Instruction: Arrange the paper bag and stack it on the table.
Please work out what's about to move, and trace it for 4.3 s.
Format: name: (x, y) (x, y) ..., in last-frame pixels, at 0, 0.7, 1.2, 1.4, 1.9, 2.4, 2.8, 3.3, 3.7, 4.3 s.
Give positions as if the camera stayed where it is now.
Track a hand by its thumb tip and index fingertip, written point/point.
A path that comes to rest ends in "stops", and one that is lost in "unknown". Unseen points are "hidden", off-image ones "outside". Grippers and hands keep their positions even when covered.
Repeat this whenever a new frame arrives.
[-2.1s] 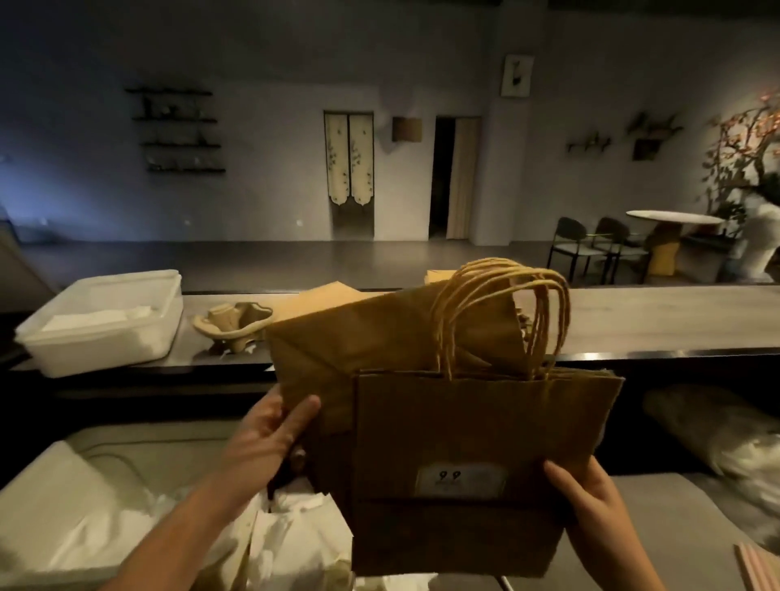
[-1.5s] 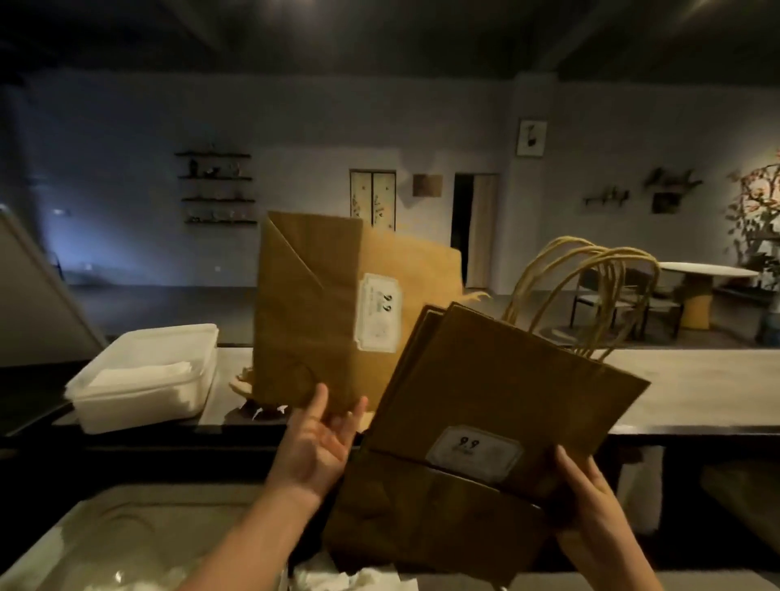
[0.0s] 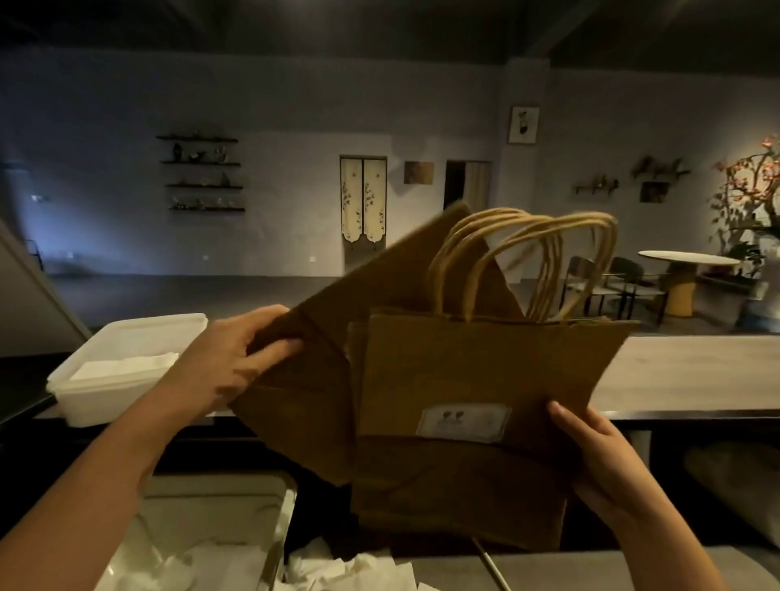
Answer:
bunch of wide brown paper bags: (472, 426) (444, 360) (438, 292) (406, 285) (393, 308) (458, 258) (490, 239) (518, 216) (560, 159) (528, 195)
single wide brown paper bag: (354, 400) (354, 400) (354, 400) (354, 400) (354, 400) (354, 400) (362, 357) (369, 308) (379, 295) (389, 292)
left hand: (305, 333)/(311, 330) (317, 413)/(330, 388) (354, 324)/(328, 293) (338, 311)/(317, 286) (343, 317)/(316, 295) (367, 440)/(370, 378) (376, 401)/(382, 386) (323, 279)/(334, 275) (311, 259)/(321, 258) (311, 237)/(323, 239)
right hand: (536, 412)/(525, 383) (519, 362)/(506, 338) (498, 279)/(534, 243) (461, 263)/(475, 243) (432, 294)/(448, 280) (481, 276)/(499, 269) (507, 263)/(527, 260) (532, 250)/(553, 245) (576, 204)/(601, 205) (534, 227)/(555, 222)

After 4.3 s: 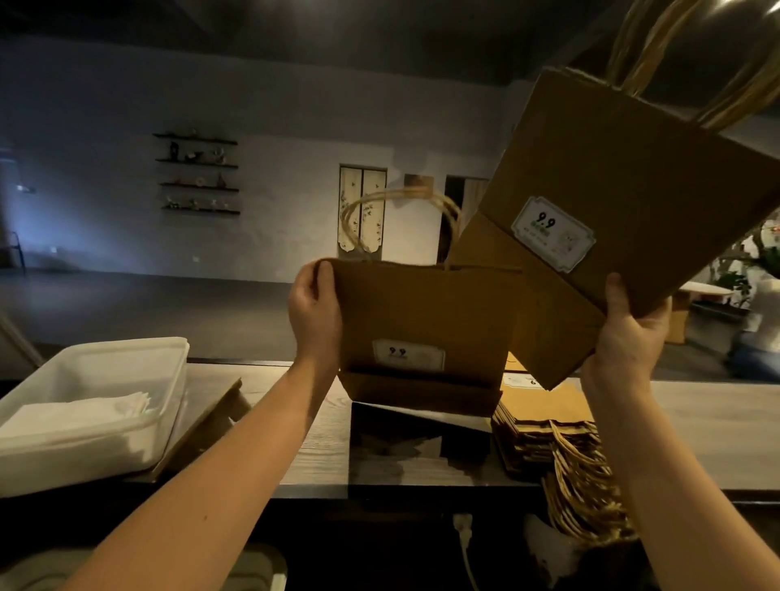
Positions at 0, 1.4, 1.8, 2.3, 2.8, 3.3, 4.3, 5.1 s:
bunch of wide brown paper bags: (603, 225) (420, 347) (415, 345) (412, 356) (392, 413) stops
stack of narrow brown paper bags: (545, 412) (545, 412) (545, 412) (545, 412) (545, 412) (545, 412) (595, 398) (619, 394)
left hand: (324, 261)/(339, 263) (358, 311)/(344, 303) (349, 309)/(330, 296) (343, 340)/(335, 346) (348, 398)/(338, 384) (348, 390)/(343, 371) (516, 381)/(494, 384) (504, 386)/(535, 351)
right hand: (611, 267)/(637, 262) (462, 339)/(478, 327) (458, 340)/(471, 333) (460, 363)/(494, 334) (442, 403)/(452, 395) (453, 400)/(461, 390) (564, 391)/(563, 394) (574, 410)/(558, 398)

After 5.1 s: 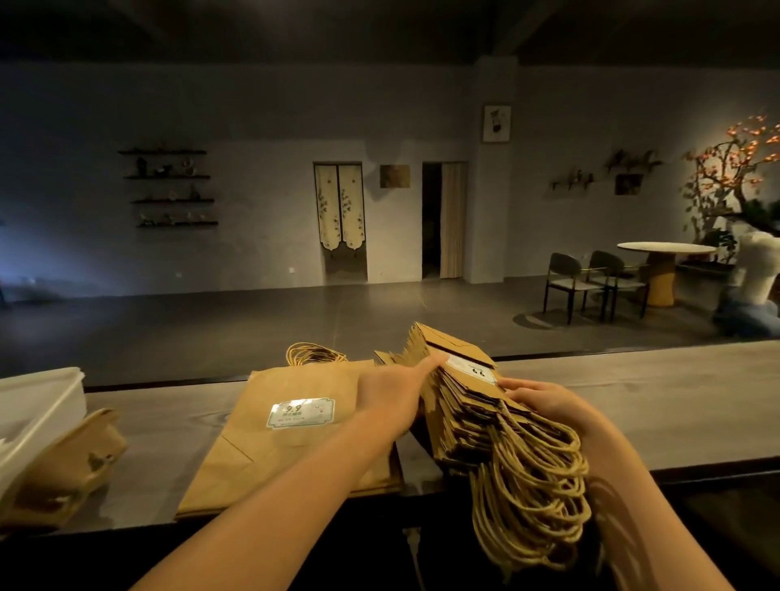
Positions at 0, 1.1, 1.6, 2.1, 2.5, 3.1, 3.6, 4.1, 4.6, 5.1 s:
bunch of wide brown paper bags: (299, 429) (299, 429) (299, 429) (299, 429) (299, 429) (299, 429) (299, 429) (299, 429) (320, 426) (311, 428)
stack of narrow brown paper bags: (466, 392) (480, 345) (490, 347) (493, 344) (488, 350) (468, 393) stops
left hand: (420, 382)/(450, 340) (451, 311)/(434, 287) (462, 341)/(445, 330) (464, 349)/(443, 326) (467, 347)/(442, 340) (439, 374)/(415, 382) (431, 390)/(427, 388) (432, 392)/(429, 392) (289, 373)/(283, 364) (253, 407)/(258, 419)
right hand: (501, 399)/(490, 386) (505, 335)/(517, 317) (509, 336)/(522, 323) (501, 366)/(520, 342) (494, 375)/(514, 353) (474, 379)/(500, 403) (488, 383)/(498, 376) (486, 383)/(497, 367) (390, 362)/(391, 336) (394, 423)/(398, 406)

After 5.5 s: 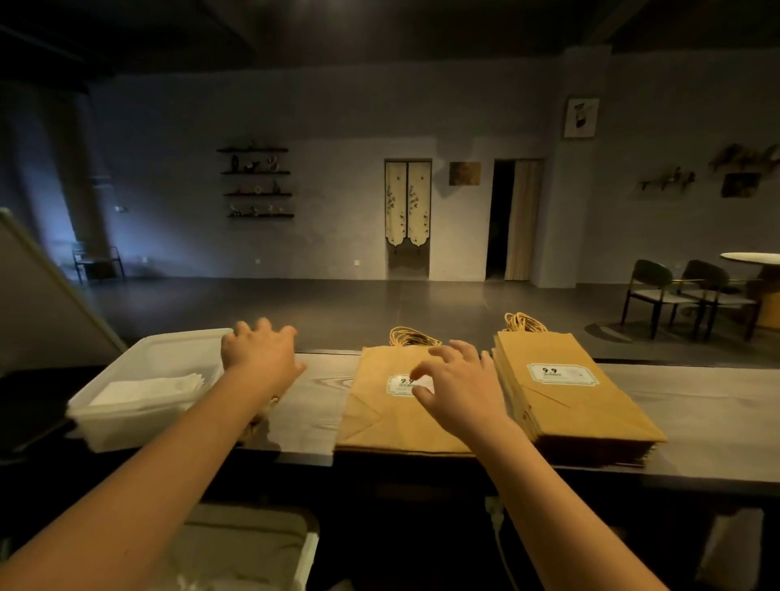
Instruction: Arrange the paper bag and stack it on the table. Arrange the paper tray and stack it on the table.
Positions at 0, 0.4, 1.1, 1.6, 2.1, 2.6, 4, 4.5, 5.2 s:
brown pulp cup tray: (258, 414) (308, 403) (316, 414) (294, 404) stops
left hand: (302, 355)/(288, 328) (305, 391)/(326, 360) (303, 448)/(308, 381) (253, 561)/(268, 471) outside outside outside outside outside
right hand: (403, 379)/(404, 366) (359, 407)/(361, 396) (320, 430)/(316, 405) (276, 540)/(271, 498) outside outside outside outside outside

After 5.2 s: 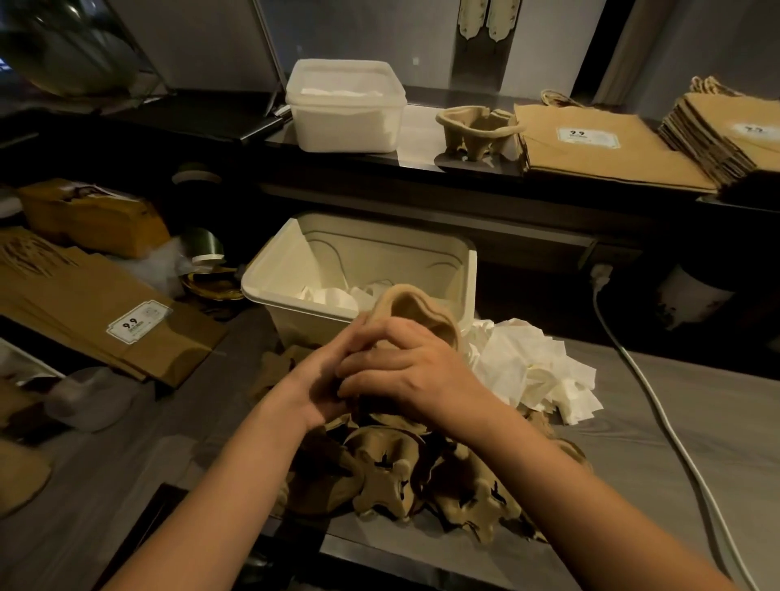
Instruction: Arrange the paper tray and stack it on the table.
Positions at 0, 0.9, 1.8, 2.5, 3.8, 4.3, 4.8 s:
brown pulp cup tray: (408, 314) (355, 335) (322, 345) (361, 388) (400, 377) (378, 362) (397, 400)
brown pulp cup tray: (417, 329) (357, 324) (328, 335) hidden hidden hidden hidden
brown pulp cup tray: hidden hidden (409, 351) (399, 400) (401, 368) (379, 353) hidden
brown pulp cup tray: (473, 494) (473, 494) (473, 494) (473, 494) (468, 487) (482, 431) (409, 359)
left hand: (367, 317)/(396, 342) (337, 306)/(358, 318) (301, 295)/(320, 303) (382, 347)/(394, 370) (386, 335)/(403, 348) (358, 322)/(383, 330) (380, 333)/(414, 371)
right hand: (360, 378)/(337, 362) (344, 401)/(340, 397) (415, 311)/(395, 299) (367, 372)/(357, 364) (447, 442)/(439, 424) (502, 397)/(495, 394) (440, 404)/(434, 389)

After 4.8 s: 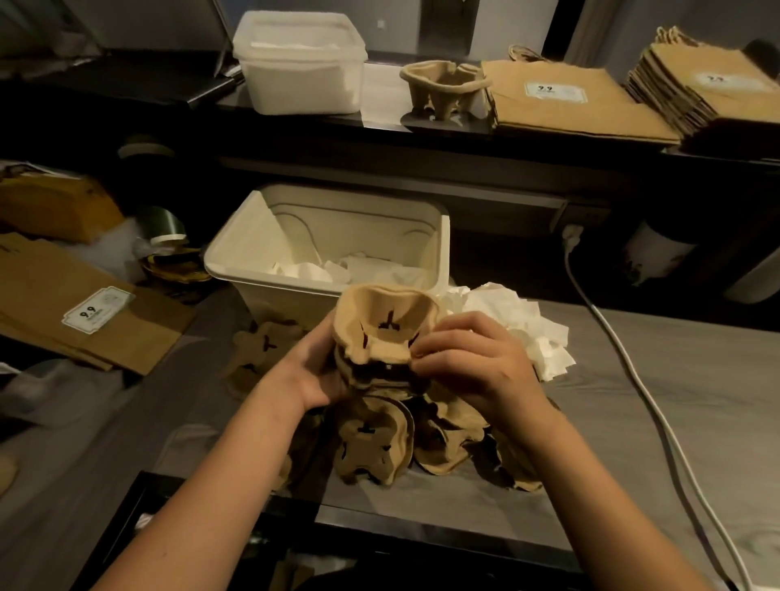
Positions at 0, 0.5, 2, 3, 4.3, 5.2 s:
brown pulp cup tray: (375, 368) (387, 344) (377, 358) (389, 374) (391, 356) (422, 352)
brown pulp cup tray: hidden (456, 402) (408, 376) (421, 379) (395, 347) hidden
brown pulp cup tray: (446, 444) (446, 444) (446, 444) (446, 444) (485, 382) (445, 338)
left hand: (354, 303)/(391, 339) (372, 317)/(391, 326) (404, 321)/(408, 340) (394, 305)/(429, 345) (369, 300)/(402, 319) (410, 312)/(440, 339)
right hand: (417, 367)/(410, 353) (441, 362)/(437, 332) (423, 342)/(414, 330) (418, 335)/(403, 284) (486, 338)/(480, 334) (378, 391)/(381, 359)

